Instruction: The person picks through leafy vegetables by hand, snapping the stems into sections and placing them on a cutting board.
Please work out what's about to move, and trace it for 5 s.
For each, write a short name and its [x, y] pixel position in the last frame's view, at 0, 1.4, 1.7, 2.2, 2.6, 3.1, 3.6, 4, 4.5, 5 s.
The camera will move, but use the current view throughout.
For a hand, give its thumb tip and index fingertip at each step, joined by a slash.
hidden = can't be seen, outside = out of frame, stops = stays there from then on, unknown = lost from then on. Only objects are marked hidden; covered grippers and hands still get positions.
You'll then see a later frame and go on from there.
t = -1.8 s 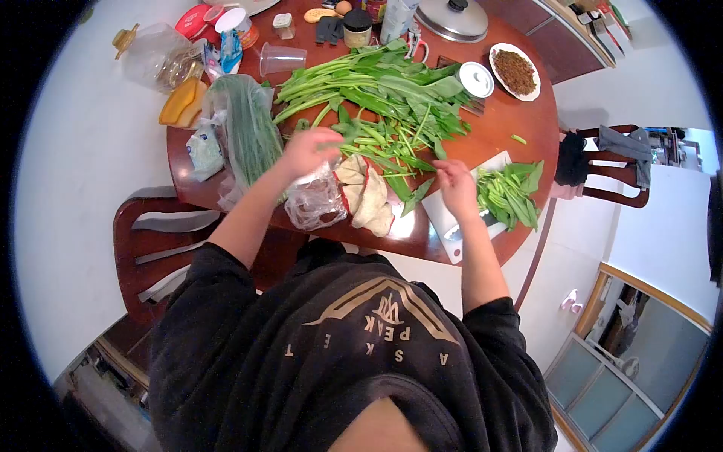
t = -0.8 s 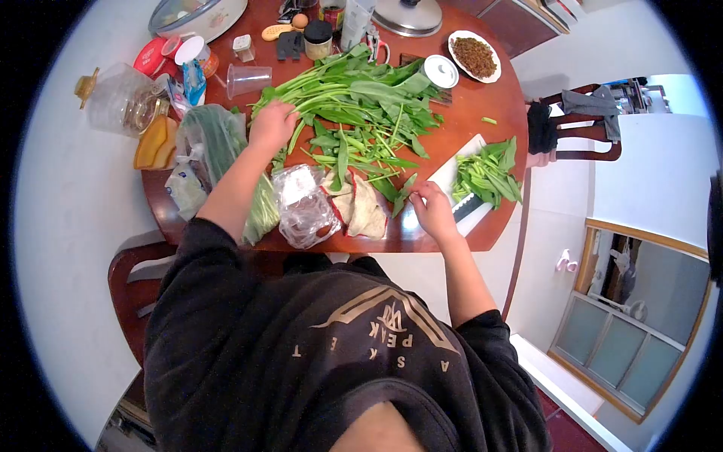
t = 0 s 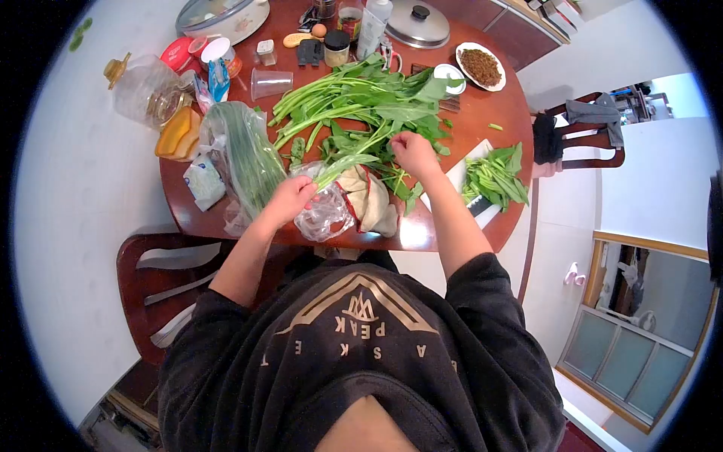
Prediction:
leafy water spinach stalk: [348, 162] [351, 159] [351, 166] [342, 173] [344, 176] [347, 175] [347, 175] [346, 176] [343, 179] [349, 176]
left hand: [316, 186]/[317, 191] [324, 186]/[329, 176] [312, 187]/[317, 176] [315, 184]/[310, 175] [327, 188]/[319, 179] [325, 189]/[317, 182] [326, 188]/[317, 182] [328, 189]/[320, 182] [328, 191]/[320, 186] [338, 186]/[330, 181]
right hand: [395, 144]/[395, 142] [412, 149]/[411, 144] [402, 157]/[403, 149] [388, 171]/[384, 164] [389, 163]/[387, 161] [433, 152]/[433, 143] [409, 173]/[407, 168] [425, 150]/[420, 148] [380, 175]/[374, 161] [391, 146]/[392, 147]

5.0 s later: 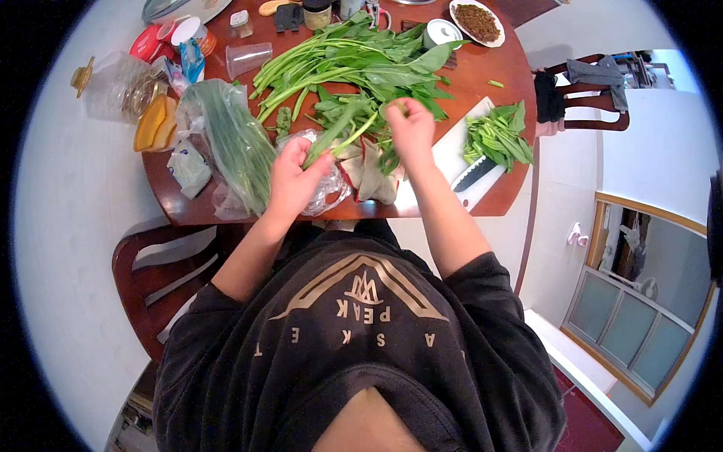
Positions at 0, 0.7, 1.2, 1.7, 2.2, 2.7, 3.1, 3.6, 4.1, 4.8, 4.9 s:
leafy water spinach stalk: [340, 144] [336, 146] [335, 142] [315, 145] [349, 135] [413, 153] [420, 155] [420, 160] [404, 151] stops
left hand: [329, 156]/[319, 152] [327, 153]/[318, 145] [325, 151]/[318, 140] [315, 139]/[320, 133] [342, 126]/[351, 123] [415, 152]/[408, 144] [421, 152]/[416, 147] [420, 163]/[411, 151] [409, 152]/[401, 147] [400, 148]/[391, 143] [401, 151]/[392, 144]
right hand: [386, 108]/[387, 108] [364, 133]/[362, 129] [362, 136]/[355, 125] [364, 143]/[359, 138] [392, 126]/[388, 126] [479, 98]/[475, 99] [459, 122]/[455, 118] [446, 154]/[435, 146] [425, 118]/[421, 122] [435, 143]/[423, 137] [437, 144]/[428, 139]

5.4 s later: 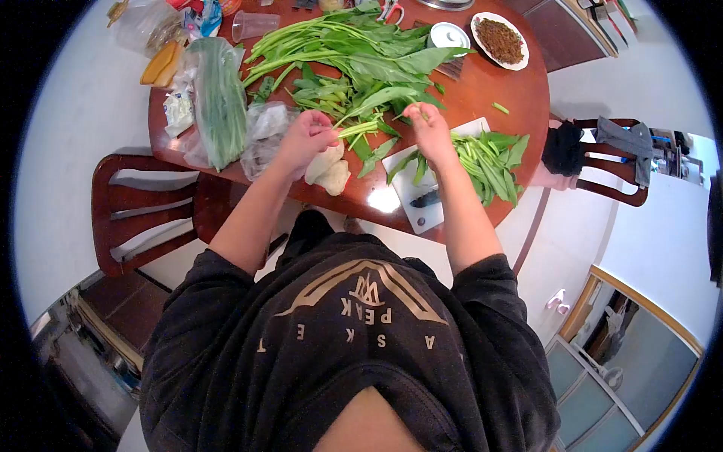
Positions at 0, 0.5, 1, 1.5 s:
leafy water spinach stalk: [355, 129] [364, 134] [369, 141] [399, 130]
left hand: [337, 133]/[330, 122] [353, 136]/[345, 125] [362, 148]/[352, 136] [390, 142]/[382, 134]
right hand: [409, 106]/[407, 111] [383, 140]/[380, 134] [383, 154]/[379, 145] [392, 148]/[389, 152]

